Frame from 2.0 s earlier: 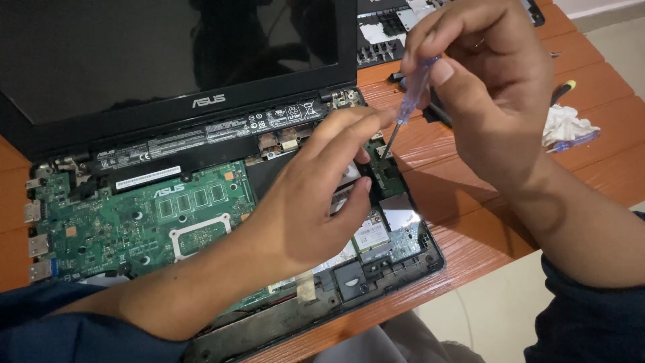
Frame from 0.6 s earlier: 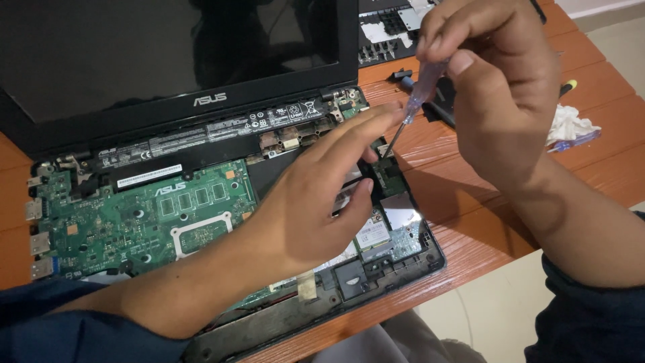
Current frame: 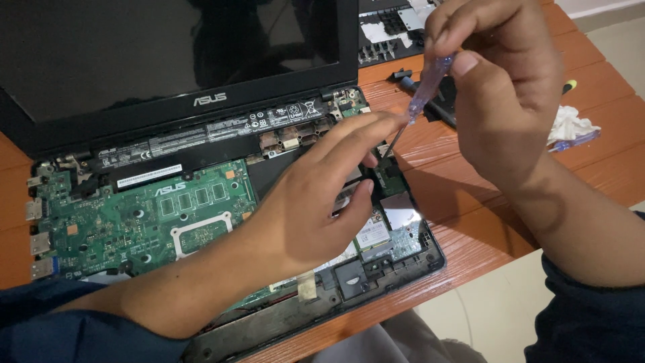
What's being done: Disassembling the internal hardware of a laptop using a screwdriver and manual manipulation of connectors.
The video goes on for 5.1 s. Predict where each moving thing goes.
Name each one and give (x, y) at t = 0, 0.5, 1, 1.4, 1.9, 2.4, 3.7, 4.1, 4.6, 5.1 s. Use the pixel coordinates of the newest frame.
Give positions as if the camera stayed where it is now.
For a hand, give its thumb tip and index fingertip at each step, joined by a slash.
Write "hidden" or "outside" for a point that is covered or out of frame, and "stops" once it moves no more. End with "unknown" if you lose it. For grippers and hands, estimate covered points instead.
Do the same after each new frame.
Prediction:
left hand: (363, 182)/(400, 122) (361, 184)/(403, 128) (362, 181)/(404, 133) (362, 179)/(403, 132) (360, 181)/(401, 121) (364, 178)/(405, 129) (368, 183)/(413, 132) stops
right hand: (463, 54)/(445, 48) (457, 59)/(446, 53) (467, 55)/(449, 52) (453, 61)/(445, 54) (458, 60)/(452, 46) (462, 57)/(451, 53) (466, 66)/(450, 60) (459, 68)/(457, 45) (466, 68)/(457, 54) (459, 69)/(439, 64)

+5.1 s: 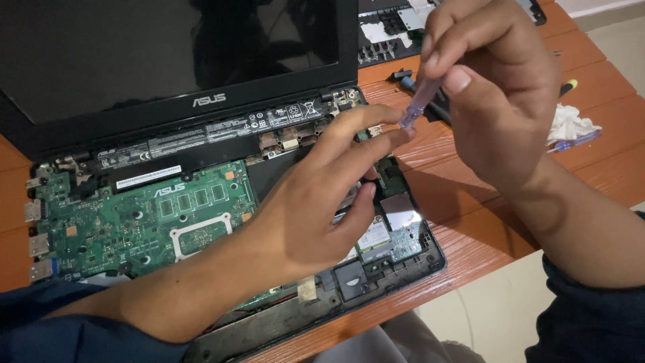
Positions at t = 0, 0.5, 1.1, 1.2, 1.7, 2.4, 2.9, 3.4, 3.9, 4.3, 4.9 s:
screwdriver with translucent purple handle: (414, 109) (414, 110) (413, 105) (415, 103) (414, 102) (410, 104) (409, 101) (397, 85) (389, 62) (384, 67) (383, 71)
left hand: (365, 182)/(412, 130) (364, 183)/(401, 116) (363, 181)/(400, 113) (365, 179)/(401, 115) (361, 177)/(408, 120) (346, 170)/(386, 112) (353, 185)/(334, 102) (354, 185)/(322, 107) (354, 187)/(322, 111) (355, 188)/(330, 110) (354, 188)/(334, 108)
right hand: (457, 68)/(438, 63) (458, 65)/(440, 55) (452, 65)/(434, 60) (455, 62)/(437, 55) (447, 60)/(437, 57) (417, 66)/(436, 39) (423, 62)/(425, 35) (399, 68)/(408, 24) (414, 43)/(428, 23) (402, 55)/(409, 20) (396, 62)/(404, 25)

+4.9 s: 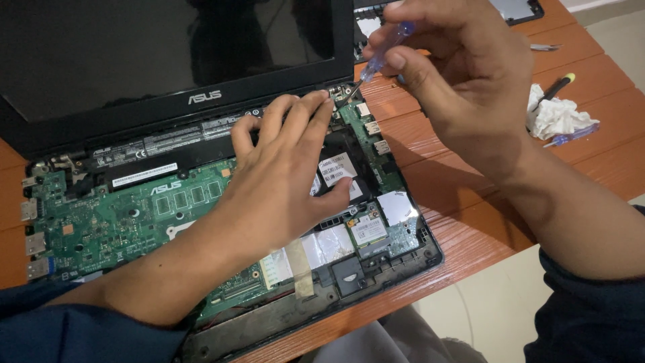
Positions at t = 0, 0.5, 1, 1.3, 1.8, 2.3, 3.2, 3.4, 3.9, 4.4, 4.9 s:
screwdriver with translucent purple handle: (375, 65) (374, 66) (362, 56) (360, 55) (368, 63) (358, 53) (372, 60) (370, 59) (369, 60) stops
left hand: (349, 184)/(329, 103) (350, 183)/(336, 102) (348, 182)/(343, 75) (348, 182)/(342, 75) (350, 183)/(351, 82) (348, 180)/(343, 80) (350, 183)/(350, 92) (350, 182)/(350, 92) (348, 173)/(348, 79) (346, 169)/(353, 68) (346, 175)/(354, 75)
right hand: (388, 55)/(395, 17) (386, 56)/(393, 18) (386, 54)/outside (384, 64)/outside (383, 66)/outside (388, 56)/(387, 6) (376, 58)/(407, 20) (378, 55)/(403, 9) (379, 63)/(400, 17) (382, 53)/(377, 13) (368, 63)/(386, 11)

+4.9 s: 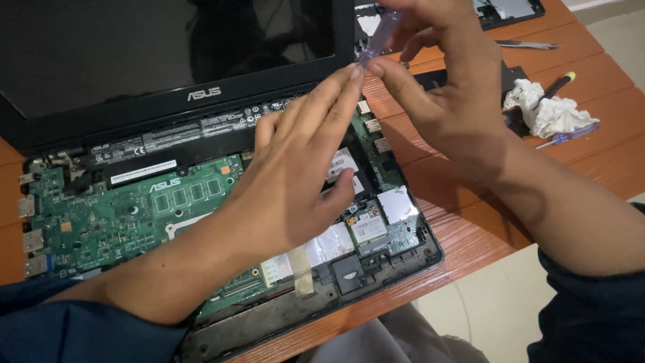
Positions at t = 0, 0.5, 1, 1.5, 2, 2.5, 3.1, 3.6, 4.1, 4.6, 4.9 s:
screwdriver with translucent purple handle: (369, 53) (367, 56) (373, 56) (376, 57) (380, 57) (378, 57) (375, 56) (379, 57) (380, 111) (352, 98) (362, 89)
left hand: (348, 172)/(358, 71) (347, 172)/(365, 82) (345, 168)/(374, 103) (343, 165)/(377, 112) (341, 162)/(376, 133) (340, 163)/(377, 131) (341, 162)/(377, 135) (340, 163)/(378, 137) (357, 179)/(379, 119) (341, 157)/(366, 94) (342, 158)/(371, 96)
right hand: (371, 60)/(391, 7) (385, 55)/(378, 5) (390, 47)/(388, 10) (394, 44)/(387, 6) (400, 49)/outside (400, 45)/(406, 12) (407, 38)/(397, 6) (405, 37)/(394, 8) (373, 63)/(354, 64) (365, 93)/(356, 53) (352, 100)/(347, 68)

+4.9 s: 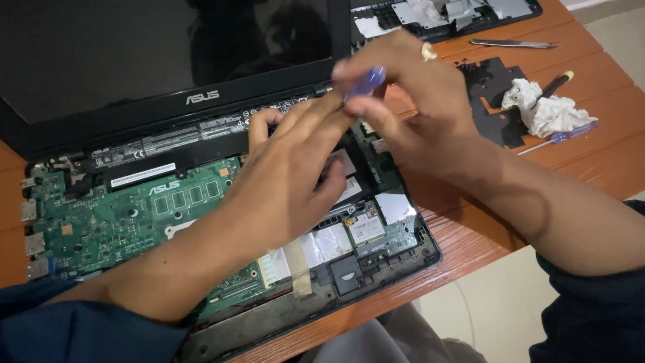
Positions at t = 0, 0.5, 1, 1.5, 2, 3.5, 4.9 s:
screwdriver with translucent purple handle: (357, 91) (391, 109) (378, 130) (380, 135) (378, 149) (393, 160) (376, 135)
left hand: (339, 159)/(366, 97) (362, 203)/(376, 187) (364, 220)/(370, 182) (355, 201)/(377, 182) (369, 185)/(392, 174) (396, 187)/(389, 180) (352, 166)/(381, 155)
right hand: (347, 102)/(341, 70) (384, 91)/(375, 31) (373, 124)/(371, 65) (377, 128)/(378, 74) (384, 137)/(369, 109) (418, 130)/(361, 125) (392, 92)/(359, 81)

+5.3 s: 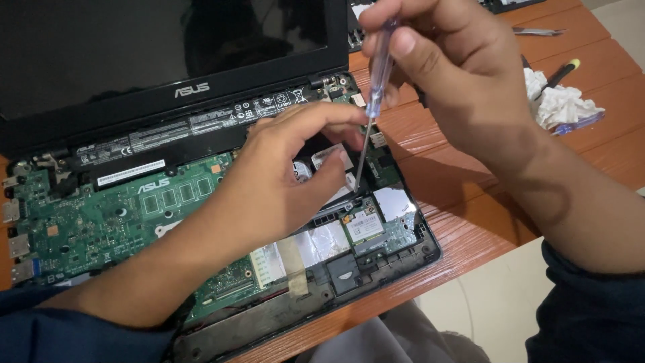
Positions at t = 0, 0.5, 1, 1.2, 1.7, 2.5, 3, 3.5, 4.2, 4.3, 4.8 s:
screwdriver with translucent purple handle: (374, 101) (366, 127) (364, 141) (367, 146) (370, 155) (373, 158) (372, 148) (376, 149) (378, 151) (382, 156) (375, 149)
left hand: (339, 154)/(368, 121) (359, 162)/(372, 158) (360, 172)/(362, 176) (359, 166)/(376, 163) (392, 185)/(362, 159) (392, 187)/(367, 165) (381, 172)/(368, 158) (367, 167)/(381, 180) (371, 170)/(379, 183) (388, 180)/(386, 168) (368, 171)/(391, 156)
right hand: (398, 42)/(369, 21) (388, 80)/(360, 58) (387, 92)/(355, 82) (396, 98)/(360, 105) (391, 129)/(366, 112) (398, 137)/(369, 131) (409, 118)/(367, 99) (403, 116)/(358, 126) (407, 107)/(360, 126) (413, 107)/(355, 110) (407, 116)/(360, 125)

